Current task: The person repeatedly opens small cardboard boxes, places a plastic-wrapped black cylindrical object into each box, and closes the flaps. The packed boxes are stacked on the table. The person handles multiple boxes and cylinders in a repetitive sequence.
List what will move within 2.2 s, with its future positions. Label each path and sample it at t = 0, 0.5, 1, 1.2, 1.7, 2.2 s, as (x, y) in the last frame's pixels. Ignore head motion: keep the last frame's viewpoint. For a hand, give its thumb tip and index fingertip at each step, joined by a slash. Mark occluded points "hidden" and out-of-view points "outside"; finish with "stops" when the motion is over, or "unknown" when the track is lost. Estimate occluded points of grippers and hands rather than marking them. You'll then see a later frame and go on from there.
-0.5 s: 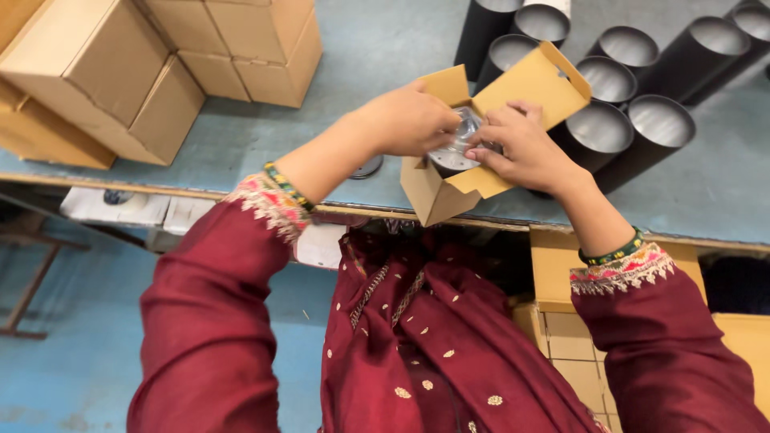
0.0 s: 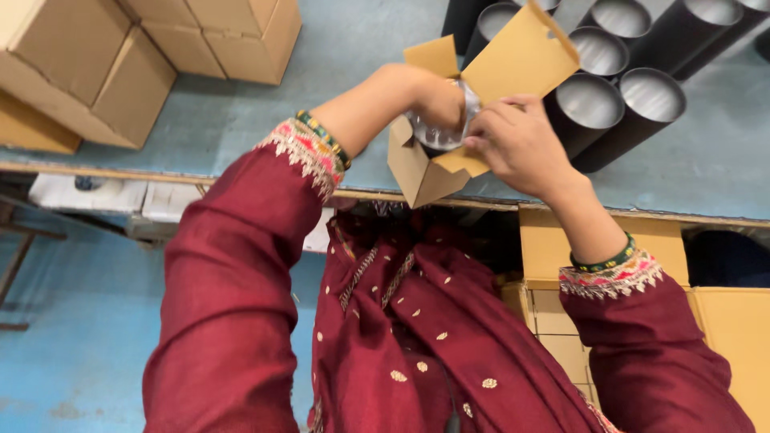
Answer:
black cylinder: (443, 130) (443, 130) (437, 118) (448, 116) (471, 48) (591, 146)
small open cardboard box: (448, 154) (446, 153) (444, 146) (443, 150) (427, 147) (416, 120)
clear plastic bag: (457, 120) (445, 113) (422, 100) (405, 92) stops
left hand: (453, 136)/(462, 132) (437, 128)/(459, 27) (466, 185)/(381, 95) (466, 191)/(393, 97) (446, 159)/(390, 85) (432, 132)/(393, 62)
right hand: (469, 142)/(477, 134) (479, 112)/(490, 110) (444, 152)/(452, 142) (435, 156)/(438, 148) (481, 72)/(510, 50) (644, 150)/(645, 145)

